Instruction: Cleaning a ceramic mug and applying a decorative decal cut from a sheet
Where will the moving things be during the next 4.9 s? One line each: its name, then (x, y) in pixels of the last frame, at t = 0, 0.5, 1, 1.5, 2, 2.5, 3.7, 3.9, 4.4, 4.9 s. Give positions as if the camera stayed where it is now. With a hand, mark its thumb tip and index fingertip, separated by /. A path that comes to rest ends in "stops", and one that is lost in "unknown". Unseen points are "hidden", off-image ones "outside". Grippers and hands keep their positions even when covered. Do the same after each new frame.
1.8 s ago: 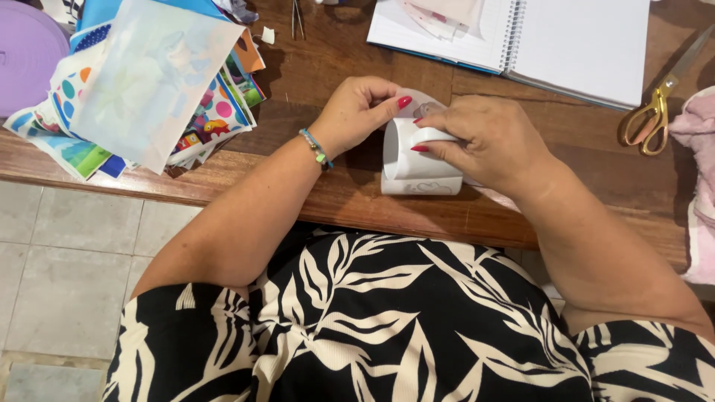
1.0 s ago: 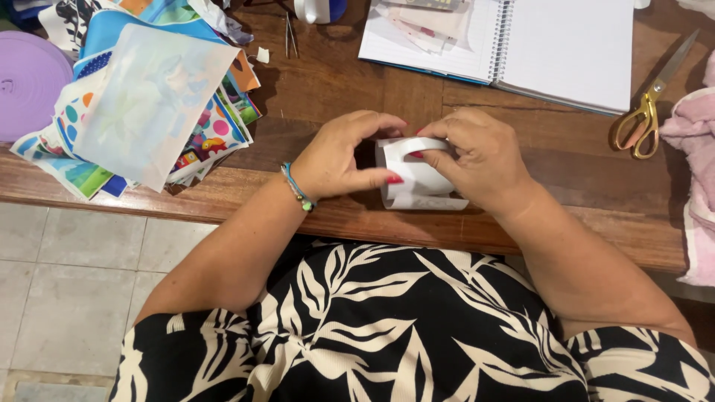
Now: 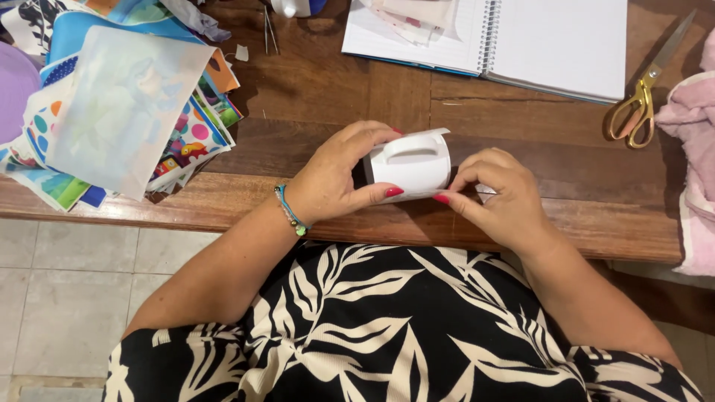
printed decal strip: (413, 193) (415, 189) (407, 193) (420, 153) (421, 153) (423, 150) (411, 193) (410, 195) (412, 195) (422, 157)
left hand: (402, 193)/(402, 136) (406, 207)/(407, 138) (398, 210)/(401, 139) (396, 208)/(406, 145) (397, 209)/(405, 146) (398, 209)/(406, 146) (400, 209)/(407, 145) (402, 209)/(405, 144) (400, 209)/(405, 150) (401, 211)/(409, 154)
right hand: (439, 196)/(452, 193) (437, 186)/(461, 147) (431, 181)/(429, 164) (427, 199)/(427, 184) (428, 193)/(430, 175) (428, 192)/(430, 173) (416, 210)/(418, 148) (415, 210)/(417, 152) (415, 214)/(423, 158) (426, 203)/(432, 191)

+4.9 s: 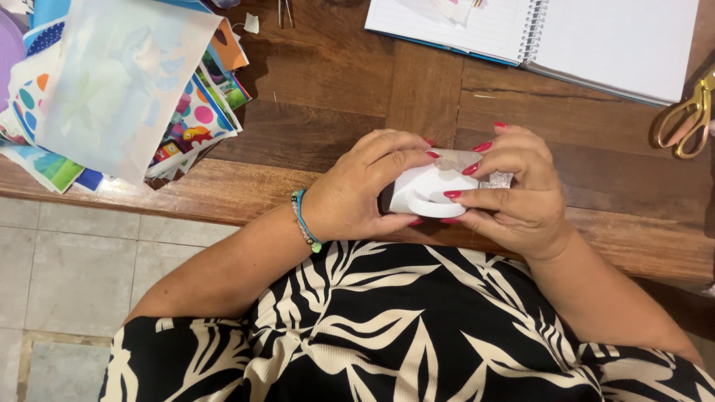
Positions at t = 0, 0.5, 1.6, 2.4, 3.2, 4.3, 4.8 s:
white ceramic mug: (431, 186) (431, 185) (435, 183) (435, 171) (463, 166) (453, 160) (450, 159)
printed decal strip: (449, 162) (450, 160) (454, 158) (439, 192) (466, 176) (454, 171) (451, 169)
left hand: (420, 219)/(436, 160) (421, 219)/(436, 159) (422, 216)/(435, 158) (417, 193)/(420, 131) (456, 163)/(457, 149) (442, 154)/(456, 133) (439, 162)/(452, 123)
right hand: (449, 214)/(457, 200) (449, 211)/(458, 197) (456, 223)/(472, 178) (435, 161)/(415, 138) (461, 94)/(437, 92) (454, 102)/(440, 93) (454, 110)/(438, 96)

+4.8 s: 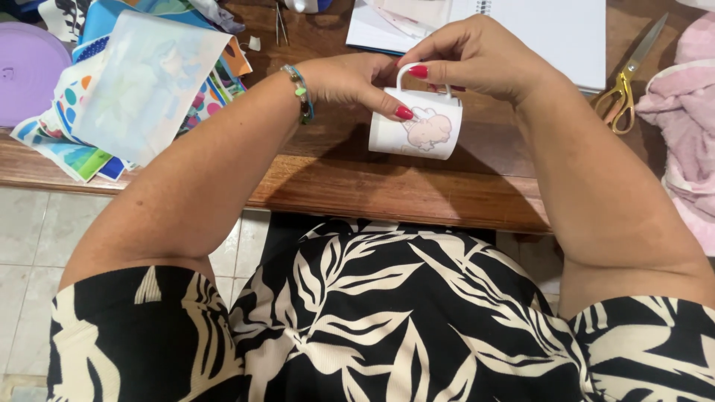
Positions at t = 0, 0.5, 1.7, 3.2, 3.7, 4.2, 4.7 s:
white ceramic mug: (416, 118) (406, 110) (412, 110) (552, 101) (405, 129) (342, 122) (324, 129)
printed decal strip: (418, 127) (410, 129) (388, 127) (551, 107) (410, 148) (342, 141) (325, 144)
left hand: (406, 116)/(416, 95) (397, 126)/(399, 84) (405, 170)/(391, 64) (396, 161)/(398, 71) (396, 187)/(365, 41) (353, 154)/(328, 91) (337, 152)/(314, 103)
right hand: (413, 74)/(400, 67) (416, 105)/(403, 69) (428, 147)/(414, 98) (469, 141)/(463, 77) (428, 157)/(414, 104) (368, 154)/(345, 101) (351, 153)/(327, 111)

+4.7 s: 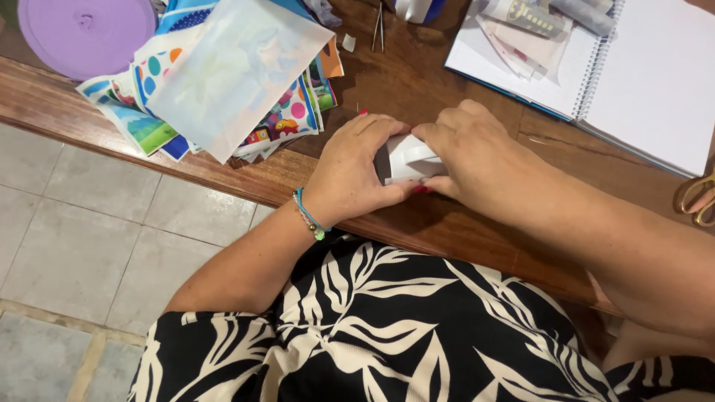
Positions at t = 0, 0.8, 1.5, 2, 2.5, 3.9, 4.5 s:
white ceramic mug: (411, 160) (425, 153) stops
printed decal strip: (408, 175) (429, 170) (430, 129) (429, 129) (429, 127) (426, 169) (418, 171)
small piece of tape: hidden hidden hidden hidden hidden (346, 13) (428, 177)
right hand: (432, 192)/(420, 142) (477, 154)/(473, 126) (444, 170)/(449, 156) (443, 165)/(449, 155) (449, 169)/(451, 143) (361, 10)/(367, 38) (439, 179)/(447, 179)

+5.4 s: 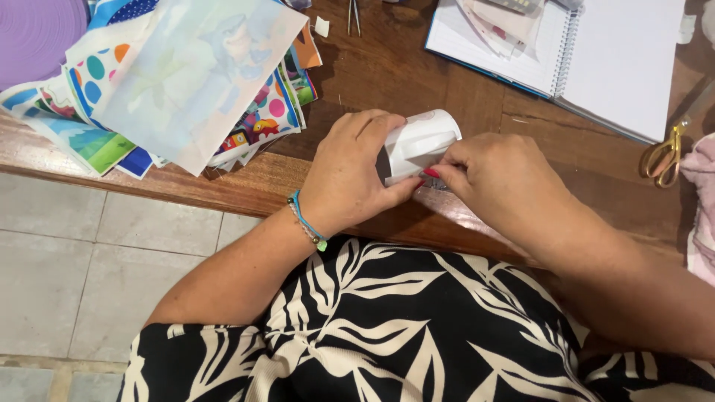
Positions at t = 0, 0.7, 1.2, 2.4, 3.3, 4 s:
right hand: (436, 174)/(448, 175) (442, 169)/(450, 172) (449, 168)/(479, 151) (425, 167)/(436, 90) (430, 160)/(455, 82) (424, 158)/(442, 87)

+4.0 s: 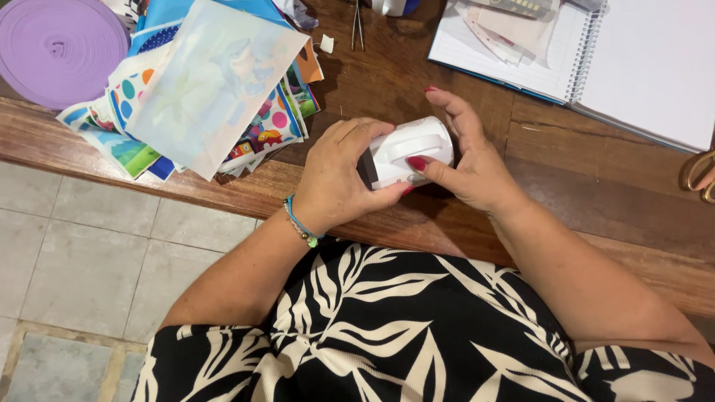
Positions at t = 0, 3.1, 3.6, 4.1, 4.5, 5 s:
white ceramic mug: (410, 154) (419, 155) (415, 161) (413, 167) (415, 174) (419, 173)
printed decal strip: (407, 175) (424, 176) (421, 182) (415, 145) (417, 149) (420, 148)
left hand: (409, 186)/(394, 131) (412, 194)/(398, 133) (413, 196)/(398, 131) (410, 206)/(397, 148) (410, 201)/(401, 158) (409, 202)/(402, 167)
right hand: (413, 168)/(432, 98) outside unknown

